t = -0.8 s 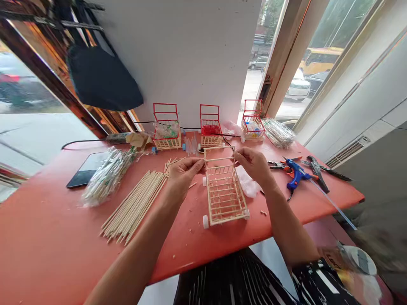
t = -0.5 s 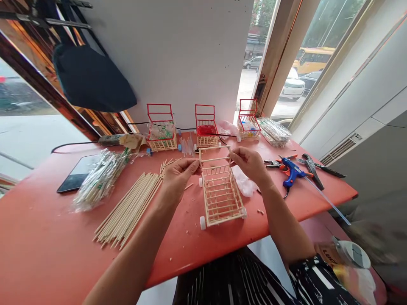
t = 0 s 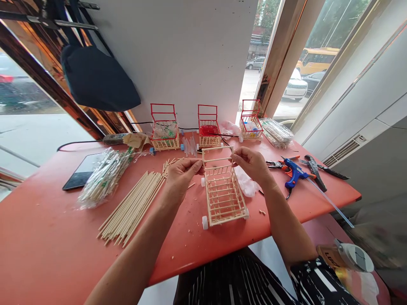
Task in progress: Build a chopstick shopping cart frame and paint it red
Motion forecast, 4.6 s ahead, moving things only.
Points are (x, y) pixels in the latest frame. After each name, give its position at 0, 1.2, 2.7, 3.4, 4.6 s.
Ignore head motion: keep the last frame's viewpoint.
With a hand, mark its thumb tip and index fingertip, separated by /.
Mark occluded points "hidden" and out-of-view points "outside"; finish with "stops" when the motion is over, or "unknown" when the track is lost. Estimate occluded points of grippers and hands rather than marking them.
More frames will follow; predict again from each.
unpainted chopstick cart with white wheels: (225, 195) (225, 195) (220, 194) (210, 194) (195, 219)
small rectangular chopstick handle frame: (218, 154) (217, 153) (224, 146) (223, 160) (223, 160)
left hand: (205, 162)/(204, 165) (203, 162)/(203, 165) (204, 165)/(202, 163) (199, 158)/(200, 161) (216, 171)/(213, 180)
right hand: (230, 155)/(232, 160) (229, 155)/(232, 159) (230, 148)/(235, 153) (244, 153)/(243, 158) unknown

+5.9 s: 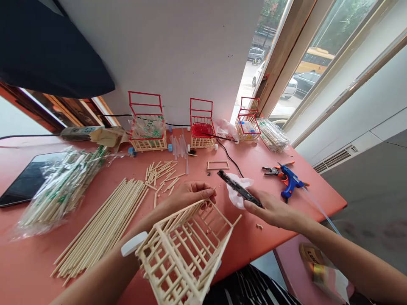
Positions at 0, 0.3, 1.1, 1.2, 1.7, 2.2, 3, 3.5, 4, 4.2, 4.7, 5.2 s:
unpainted chopstick cart with white wheels: (186, 250) (181, 252) (180, 258) (181, 258) (188, 260) (200, 261) (213, 259) (202, 258) (174, 254) (173, 254) (176, 254) (183, 259)
black cutting pliers: (240, 189) (227, 189) (228, 191) (228, 192) (230, 194) (228, 192) (227, 191) (227, 189) (227, 188) (226, 190) (227, 191) (228, 194)
right hand: (241, 203)/(243, 203) (232, 201)/(234, 206) (235, 209)/(233, 195) (234, 211)/(233, 194) (236, 217)/(238, 194) (234, 210)/(239, 197) (231, 203)/(241, 198) (232, 201)/(239, 196) (238, 202)/(236, 202) (237, 205)/(236, 202) (236, 206)/(239, 200) (233, 207)/(239, 199)

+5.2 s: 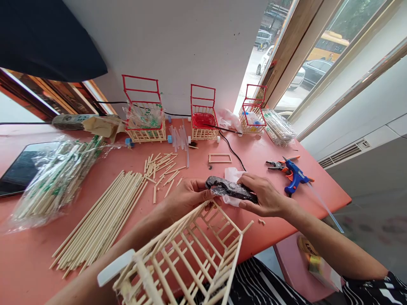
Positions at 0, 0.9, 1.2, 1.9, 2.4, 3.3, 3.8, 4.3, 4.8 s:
unpainted chopstick cart with white wheels: (184, 258) (181, 259) (181, 260) (182, 257) (185, 260) (185, 259) (188, 260) (196, 259) (189, 257)
right hand: (236, 204)/(242, 194) (238, 209)/(240, 194) (239, 211)/(240, 196) (237, 206)/(239, 194) (237, 211)/(240, 195) (243, 210)/(240, 200) (242, 210)/(242, 203) (236, 206)/(248, 202) (237, 205)/(251, 203)

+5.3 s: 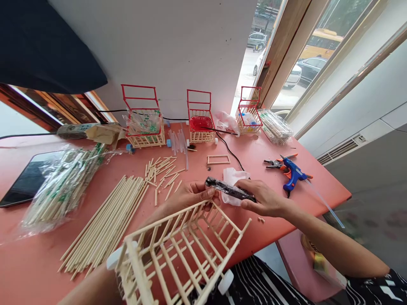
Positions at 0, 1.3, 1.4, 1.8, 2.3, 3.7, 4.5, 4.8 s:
unpainted chopstick cart with white wheels: (179, 253) (184, 253) (185, 254) (189, 257) (192, 258) (198, 258) (191, 257) (193, 249)
black cutting pliers: (230, 190) (234, 187) (235, 188) (233, 190) (232, 192) (232, 192) (242, 183) (304, 163)
right hand: (238, 204)/(242, 199) (238, 204)/(244, 192) (237, 204)/(246, 192) (235, 207)/(248, 192) (236, 206)/(247, 192) (234, 206)/(248, 195) (243, 194)/(252, 193) (293, 170)/(300, 173)

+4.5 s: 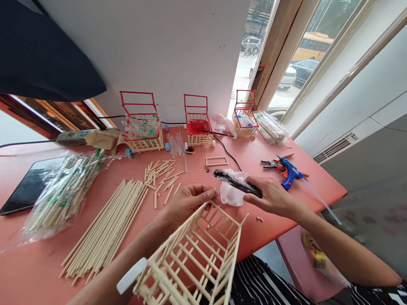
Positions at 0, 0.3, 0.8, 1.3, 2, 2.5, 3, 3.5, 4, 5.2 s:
unpainted chopstick cart with white wheels: (191, 257) (193, 248) (195, 226) (188, 233) (175, 240) (168, 235) (187, 220) (189, 219) hidden (216, 201)
black cutting pliers: (238, 183) (296, 162) (313, 167) (309, 167) stops
crumpled white plastic bag: (232, 191) (232, 191) (232, 191) (232, 191) (232, 191) (252, 137) (251, 143) stops
blue hot glue gun: (291, 172) (291, 172) (291, 172) (291, 172) (291, 172) (291, 172) (291, 172) (292, 173) (300, 171) (230, 171)
left hand: (221, 192)/(217, 202) (215, 188)/(209, 194) (189, 178)/(182, 182) (180, 185)/(174, 188) (173, 186)/(171, 189) (161, 182)/(159, 181) (171, 185)/(166, 183) (170, 185)/(169, 183) unknown
right hand: (240, 193)/(250, 192) (289, 170)/(296, 172) (307, 171)/(323, 173) (306, 168)/(319, 169) (268, 183)/(266, 167) (262, 140)/(258, 139) (290, 167)/(293, 178) (288, 176)/(289, 189) (292, 175)/(293, 184) (232, 184)/(225, 183)

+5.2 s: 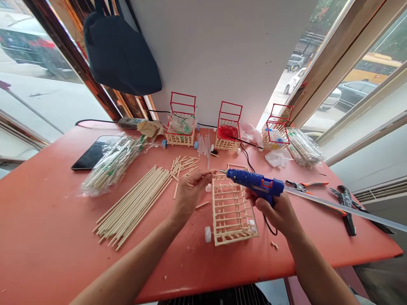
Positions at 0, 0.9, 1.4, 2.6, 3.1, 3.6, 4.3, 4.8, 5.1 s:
blue hot glue gun: (258, 184) (254, 185) (253, 185) (253, 185) (254, 185) (252, 185) stops
right hand: (255, 197)/(246, 195) (251, 194)/(244, 192) (248, 193)/(246, 194) (247, 193)/(247, 196) (246, 194)/(247, 196) (246, 194)/(246, 196) (247, 194)/(248, 197) (246, 191)/(246, 194) (248, 190)/(247, 193)

